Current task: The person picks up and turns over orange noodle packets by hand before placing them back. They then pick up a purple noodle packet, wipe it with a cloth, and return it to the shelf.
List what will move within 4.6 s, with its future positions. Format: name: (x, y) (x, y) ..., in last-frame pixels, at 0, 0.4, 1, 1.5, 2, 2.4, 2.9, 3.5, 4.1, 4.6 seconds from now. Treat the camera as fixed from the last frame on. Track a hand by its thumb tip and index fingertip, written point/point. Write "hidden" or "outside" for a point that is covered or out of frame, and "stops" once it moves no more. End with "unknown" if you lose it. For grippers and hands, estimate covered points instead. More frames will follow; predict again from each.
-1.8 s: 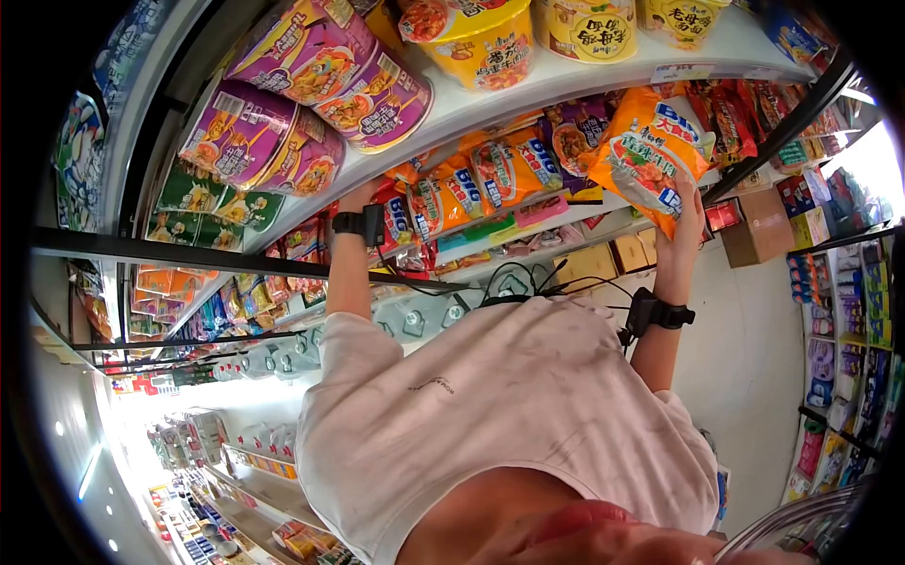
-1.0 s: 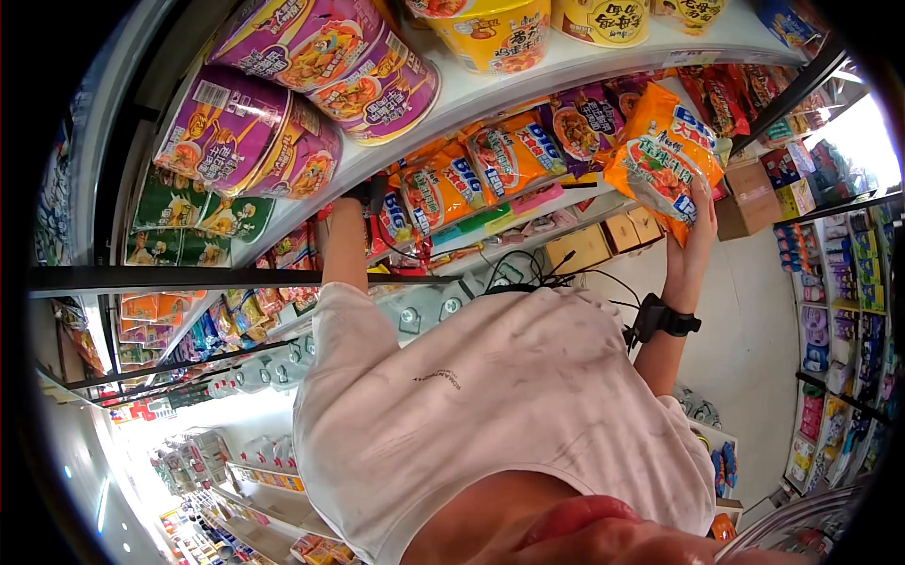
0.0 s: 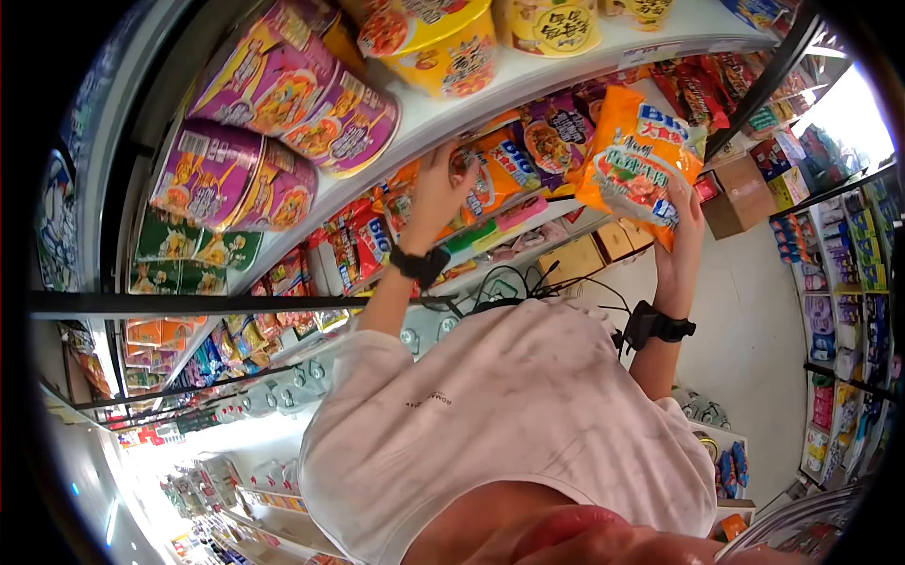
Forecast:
orange BIG noodle packet: (636, 162) (525, 200) (355, 305) (318, 364) (326, 376) (383, 359) (407, 406) (395, 454) (389, 448) (392, 436)
orange BIG noodle packet: hidden hidden (317, 322) (298, 375) (302, 391) (348, 390) (375, 442) (377, 491) (366, 479) (367, 465)
orange BIG noodle packet: hidden hidden hidden hidden hidden (456, 140) (450, 130) (444, 120) (469, 114) (472, 89)
left hand: (481, 164)/(463, 135) (509, 202)/(515, 189) (333, 317)/(338, 300) (306, 379)/(312, 355) (312, 388)/(316, 366) (363, 380)/(365, 363) (391, 428)/(388, 415) (382, 478)/(379, 464) (375, 469)/(373, 453) (377, 456)/(376, 441)
right hand: (678, 181)/(672, 170) (560, 217)/(570, 176) (479, 131)/(472, 141) (456, 118)/(452, 134) (464, 114)/(465, 123) (479, 103)/(474, 115) (466, 96)/(459, 114) (460, 135)/(448, 87) (488, 72)/(485, 71) (482, 65)/(474, 68)

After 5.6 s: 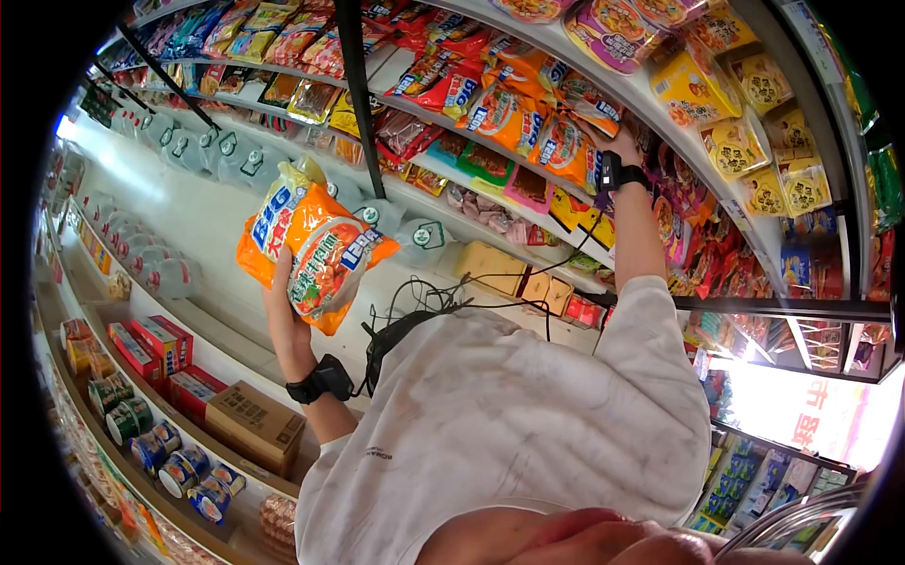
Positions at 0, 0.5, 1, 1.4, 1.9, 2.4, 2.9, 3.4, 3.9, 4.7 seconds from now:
orange BIG noodle packet: (317, 246) (315, 260) (321, 260) (323, 259) (326, 265) (327, 265) (328, 280) (330, 270) (336, 263) (346, 260)
orange BIG noodle packet: (253, 251) (251, 266) (257, 270) (258, 271) (261, 277) (264, 285) (265, 299) (264, 285) (273, 282) (284, 270)
left hand: (282, 252)/(285, 240) (277, 268)/(284, 255) (288, 266)/(287, 253) (289, 267)/(287, 253) (290, 272)/(289, 259) (296, 275)/(294, 263) (297, 287)/(294, 275) (300, 275)/(295, 263) (306, 274)/(304, 261) (317, 267)/(314, 255)
right hand: (611, 116)/(594, 113) (623, 113)/(625, 113) (596, 95)/(618, 89) (633, 117)/(645, 104) (588, 103)/(612, 87) (534, 94)/(549, 59) (555, 77)/(558, 56) (571, 105)/(597, 77) (602, 97)/(619, 86) (585, 111)/(597, 84)

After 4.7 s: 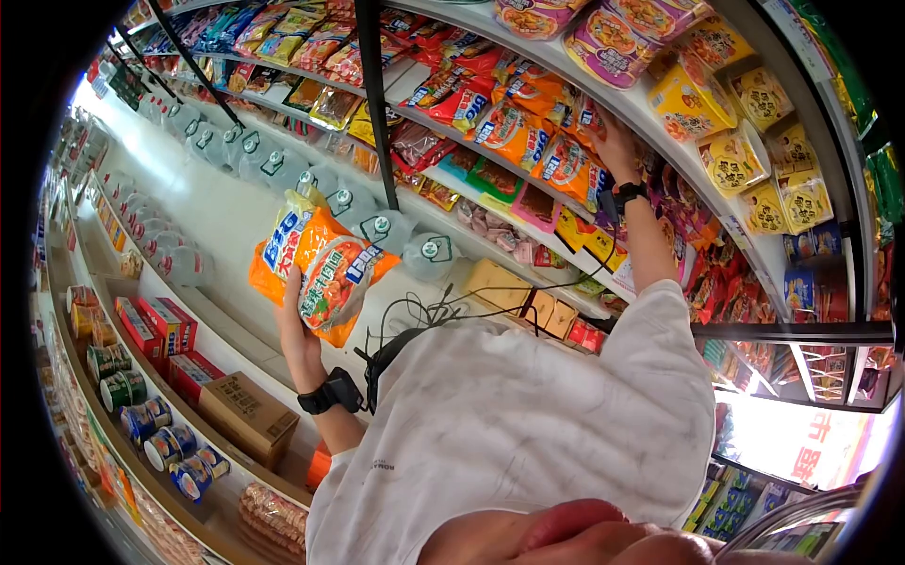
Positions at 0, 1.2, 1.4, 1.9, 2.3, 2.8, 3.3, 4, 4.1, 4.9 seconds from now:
orange BIG noodle packet: (322, 267) (310, 264) (312, 264) (290, 289) (300, 280) (334, 250) (363, 245) (353, 241) (320, 264) (375, 257)
orange BIG noodle packet: (264, 271) (252, 273) (252, 271) (237, 303) (244, 289) (274, 253) (300, 239) (298, 290) (273, 309) (311, 261)
orange BIG noodle packet: (583, 117) (597, 125) (599, 127) (599, 127) (599, 127) (584, 126) (591, 133) stops
orange BIG noodle packet: (537, 92) (536, 94) (523, 88) (519, 88) (525, 94) stops
left hand: (292, 271)/(295, 260) (281, 269)/(282, 257) (283, 269)/(283, 257) (262, 296)/(266, 285) (271, 285)/(273, 272) (305, 252)/(306, 240) (346, 249)/(338, 229) (279, 300)/(286, 261) (267, 322)/(264, 279) (329, 291)/(332, 258)
right hand: (584, 129)/(597, 101) (558, 121)/(580, 85) (529, 108)/(545, 68) (535, 97)/(535, 62) (538, 102)/(555, 71) (587, 141)/(602, 104) (498, 184)/(492, 162) (388, 217)/(382, 213) (350, 231)/(351, 223) (418, 240)/(416, 228)

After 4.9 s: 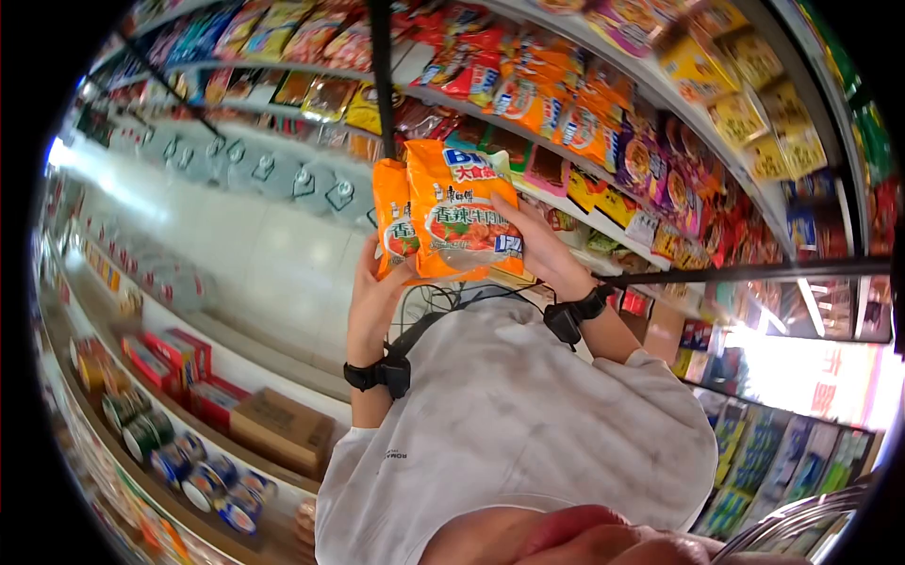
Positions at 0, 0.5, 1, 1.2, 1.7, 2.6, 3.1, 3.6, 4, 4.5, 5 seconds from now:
orange BIG noodle packet: (464, 209) (530, 182) (592, 141) (595, 133) (594, 124) (599, 124) (598, 125) stops
orange BIG noodle packet: (400, 219) (467, 156) (510, 110) (529, 98) (531, 95) (537, 93) (540, 95) (538, 94) (528, 90) stops
left hand: (431, 243)/(417, 215) (463, 150)/(468, 144) (503, 77)/(503, 83) (529, 66)/(521, 68) (539, 86)/(520, 57) (534, 115)/(552, 82) (544, 122)/(568, 82) (567, 103)/(553, 61) (564, 107)/(550, 66) (520, 102)/(512, 82) (302, 429)/(278, 418)
right hand: (515, 185)/(498, 180) (575, 177)/(565, 169) (616, 145)/(612, 146) (608, 141)/(607, 143) (597, 132)/(593, 136) (591, 137)/(582, 140) (581, 124)/(603, 107) (581, 124)/(602, 108) (590, 118)/(610, 108) (591, 106)/(610, 95) (523, 138)/(535, 113)

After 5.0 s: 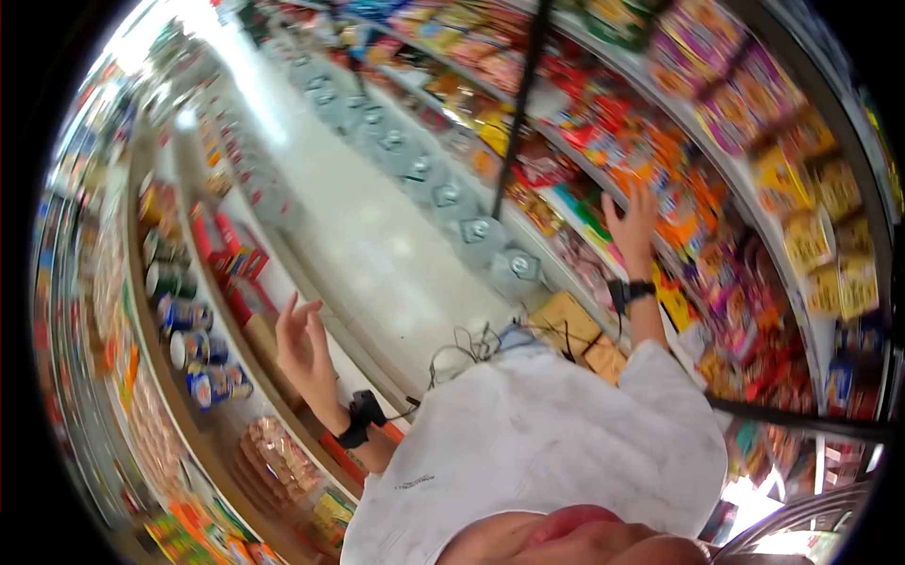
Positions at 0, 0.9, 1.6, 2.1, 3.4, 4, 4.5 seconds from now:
orange BIG noodle packet: hidden (244, 564) (244, 564) outside (196, 349) (303, 231) (283, 250)
orange BIG noodle packet: hidden outside outside outside (203, 319) (262, 169) hidden
left hand: (312, 316)/(299, 297) (256, 552)/(256, 544) outside outside (184, 378)/(183, 363) (263, 242)/(270, 218) (249, 244)/(264, 235)
right hand: (609, 197)/(628, 180) (298, 272)/(293, 263) (239, 515)/(212, 512) (242, 559)/outside (217, 335)/(204, 301) (318, 170)/(316, 166) (283, 201)/(288, 210)

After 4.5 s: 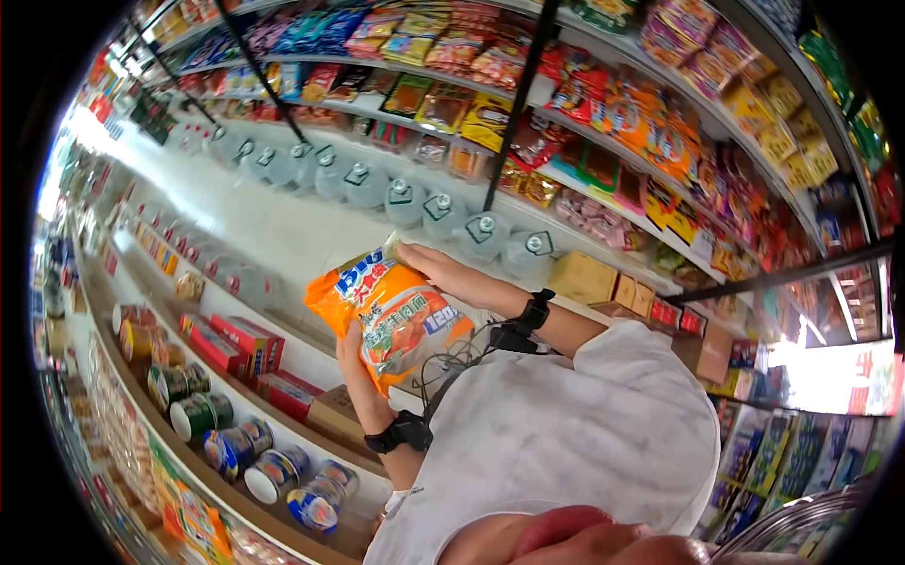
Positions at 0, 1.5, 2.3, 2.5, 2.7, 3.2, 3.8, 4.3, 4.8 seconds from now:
orange BIG noodle packet: (396, 314) (626, 210) (689, 137) (684, 121) (681, 114) (687, 116) (692, 121) (692, 121) hidden
orange BIG noodle packet: hidden (603, 154) (648, 147) (654, 146) (654, 134) (652, 111) (646, 89) (641, 88) hidden
left hand: (352, 324)/(355, 308) (569, 136)/(583, 141) (634, 134)/(634, 132) (643, 133)/(641, 129) (642, 119)/(635, 115) (638, 96)/(633, 91) (643, 88)/(634, 81) (596, 87)/(594, 84) (307, 293)/(317, 273)
right hand: (399, 254)/(387, 265) (665, 200)/(649, 199) (706, 142)/(698, 142) (698, 126)/(692, 120) (685, 124)/(697, 107) (687, 117)/(690, 106) (659, 95)/(649, 89) (648, 87)/(644, 76) (631, 81)/(635, 70)

